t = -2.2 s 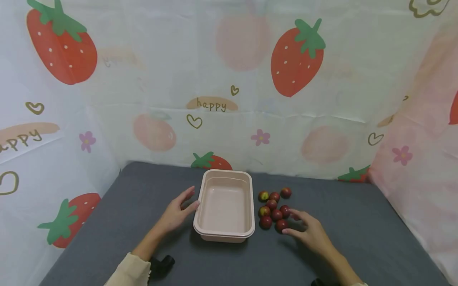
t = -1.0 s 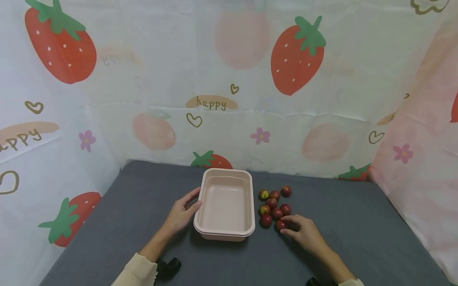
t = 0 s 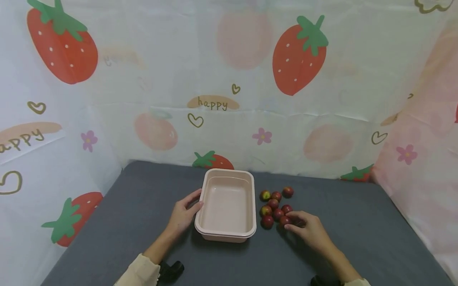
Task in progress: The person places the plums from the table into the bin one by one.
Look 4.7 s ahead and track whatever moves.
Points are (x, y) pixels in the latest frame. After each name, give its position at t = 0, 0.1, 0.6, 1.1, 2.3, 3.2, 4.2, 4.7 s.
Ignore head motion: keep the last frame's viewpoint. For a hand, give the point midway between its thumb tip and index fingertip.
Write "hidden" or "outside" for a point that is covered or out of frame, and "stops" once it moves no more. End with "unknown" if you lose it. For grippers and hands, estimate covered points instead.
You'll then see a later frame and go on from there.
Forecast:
dark red plum: (284, 222) (284, 219) (284, 206) (273, 189) (237, 174) (222, 179) (221, 181) (215, 193)
right hand: (279, 216) (280, 214) (277, 201) (268, 185) (234, 173) (219, 176) stops

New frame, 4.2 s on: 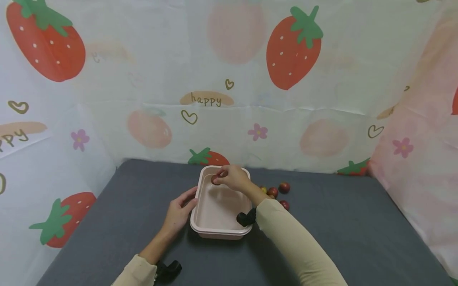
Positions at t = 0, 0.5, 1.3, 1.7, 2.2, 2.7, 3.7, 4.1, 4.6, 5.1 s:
dark red plum: (215, 180) (210, 191) stops
right hand: (213, 176) (214, 176) (226, 170) (248, 173) (269, 185) (276, 196) (276, 201) (276, 202) (278, 201) (280, 198)

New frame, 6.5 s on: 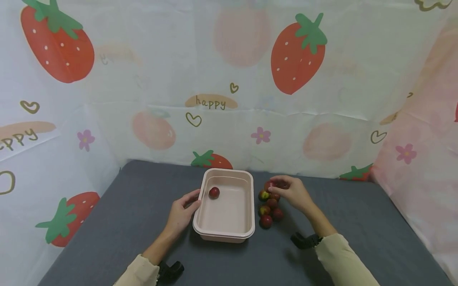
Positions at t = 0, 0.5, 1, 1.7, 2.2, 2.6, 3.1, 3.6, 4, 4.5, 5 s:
dark red plum: (269, 187) (259, 181) (249, 180) (241, 181) (234, 184) (230, 186) (229, 185) (228, 184) (227, 190) stops
right hand: (264, 182) (253, 177) (246, 176) (236, 177) (230, 180) (226, 182) (225, 181) (224, 181) (225, 179) (234, 173) (261, 170)

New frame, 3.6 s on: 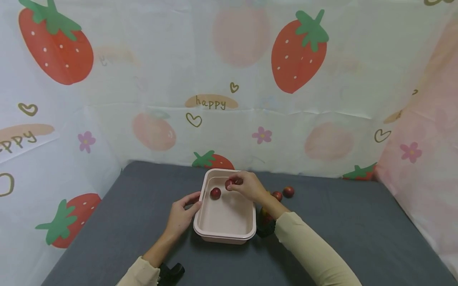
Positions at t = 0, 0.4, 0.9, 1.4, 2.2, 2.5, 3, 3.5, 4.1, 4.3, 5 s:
right hand: (225, 181) (226, 179) (235, 173) (262, 170) (279, 177) (280, 182) (279, 186) stops

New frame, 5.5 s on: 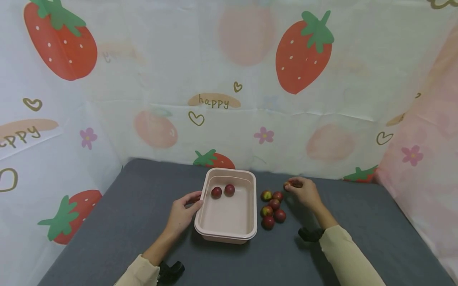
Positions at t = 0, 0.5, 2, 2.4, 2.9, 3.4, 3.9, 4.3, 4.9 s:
red plum with a yellow patch: (288, 186) (282, 181) (247, 179) (244, 179) (243, 180) (240, 179) (241, 178) (241, 178) (236, 232)
right hand: (280, 181) (275, 175) (243, 174) (240, 175) (239, 176) (236, 175) (236, 175) stops

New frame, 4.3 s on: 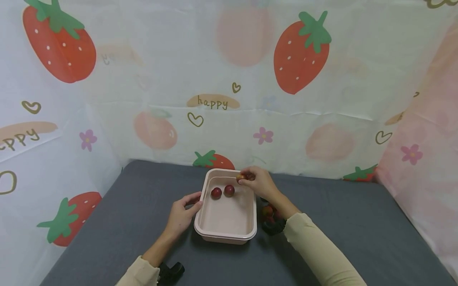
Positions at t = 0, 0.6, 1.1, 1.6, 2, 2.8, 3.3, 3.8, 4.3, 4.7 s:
red plum with a yellow patch: (240, 179) (235, 232) stops
right hand: (236, 176) (239, 174) (251, 177) (265, 186) (270, 195) (273, 207) stops

